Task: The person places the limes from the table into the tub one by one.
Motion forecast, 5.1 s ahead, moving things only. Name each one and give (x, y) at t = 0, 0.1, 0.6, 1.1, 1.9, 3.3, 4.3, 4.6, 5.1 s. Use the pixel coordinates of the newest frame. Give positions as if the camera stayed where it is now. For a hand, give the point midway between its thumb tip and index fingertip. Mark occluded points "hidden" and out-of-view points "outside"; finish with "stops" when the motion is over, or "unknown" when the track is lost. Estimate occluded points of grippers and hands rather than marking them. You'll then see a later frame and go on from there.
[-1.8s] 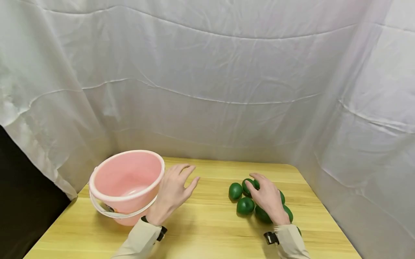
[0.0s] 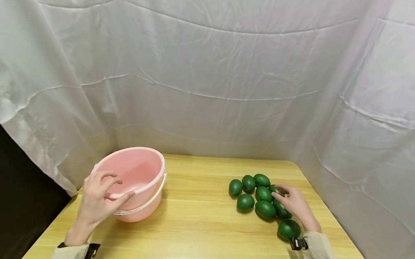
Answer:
green lime: (289, 229) (289, 229) (289, 229) (289, 233) (280, 221) (246, 189) (207, 178) (198, 174) (179, 166)
left hand: (128, 189) (124, 190) (112, 192) (112, 193) (110, 193) (113, 194) stops
right hand: (274, 189) (275, 192) (283, 212) (282, 229) (269, 217) (238, 189) (202, 177) (191, 174) (172, 166)

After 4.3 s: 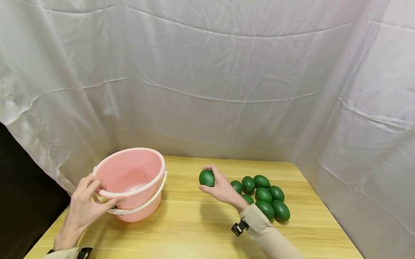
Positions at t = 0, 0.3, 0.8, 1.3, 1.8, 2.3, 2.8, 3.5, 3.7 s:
green lime: (207, 178) (197, 175) (178, 167) (162, 163) (151, 165) (147, 170) (146, 171) hidden hidden
right hand: (201, 177) (191, 174) (172, 166) (157, 164) (147, 166) (142, 171) stops

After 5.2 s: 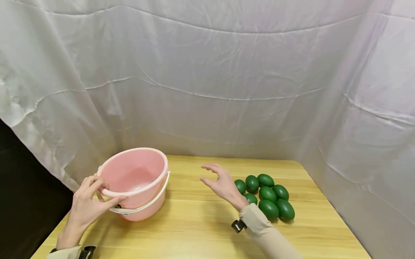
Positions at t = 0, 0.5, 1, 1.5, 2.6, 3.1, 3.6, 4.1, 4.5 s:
green lime: (285, 209) (285, 209) (285, 209) (285, 209) (285, 209) (287, 212) (291, 204) (289, 186) (281, 182)
right hand: (202, 172) (230, 166) (255, 169) (271, 176) (282, 202) (284, 205) (287, 197) (285, 182) (277, 177)

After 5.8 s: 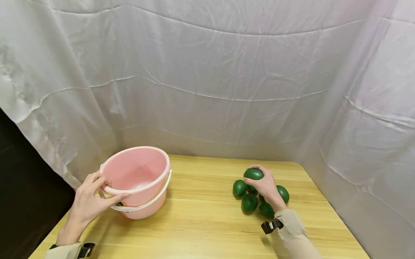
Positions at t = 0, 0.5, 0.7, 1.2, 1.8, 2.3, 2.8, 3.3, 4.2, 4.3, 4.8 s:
green lime: (254, 175) (242, 170) (236, 169) (216, 166) (200, 165) (188, 163) (182, 159) (171, 159) (160, 161) (159, 163) (158, 163)
right hand: (247, 173) (235, 169) (228, 168) (210, 165) (193, 164) (181, 162) (175, 159) (165, 158) (157, 161) (157, 162) (154, 163)

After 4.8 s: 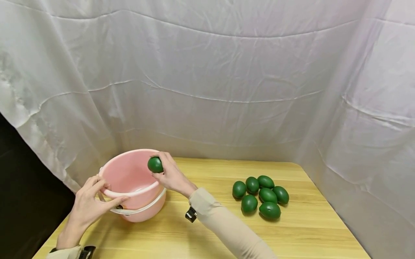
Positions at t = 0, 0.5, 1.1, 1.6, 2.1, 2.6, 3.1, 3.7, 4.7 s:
green lime: (156, 165) (154, 164) (155, 172) (154, 184) stops
right hand: (153, 165) (152, 163) (153, 162) (155, 164) (166, 163) (188, 163) (206, 164) (234, 164) (274, 173)

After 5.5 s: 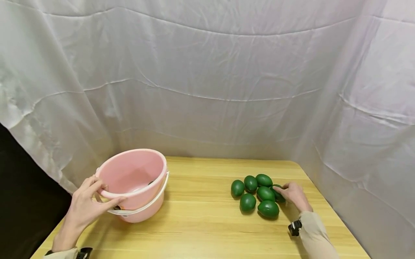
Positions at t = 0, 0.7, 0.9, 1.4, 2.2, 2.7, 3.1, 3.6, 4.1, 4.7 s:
green lime: (279, 193) (281, 191) (282, 190) (284, 182) (275, 174) (263, 171) (251, 169) (237, 165) (222, 164) (202, 166)
right hand: (279, 190) (281, 190) (282, 188) (282, 182) (272, 172) (259, 170) (247, 169) (232, 165) (217, 164) (196, 167)

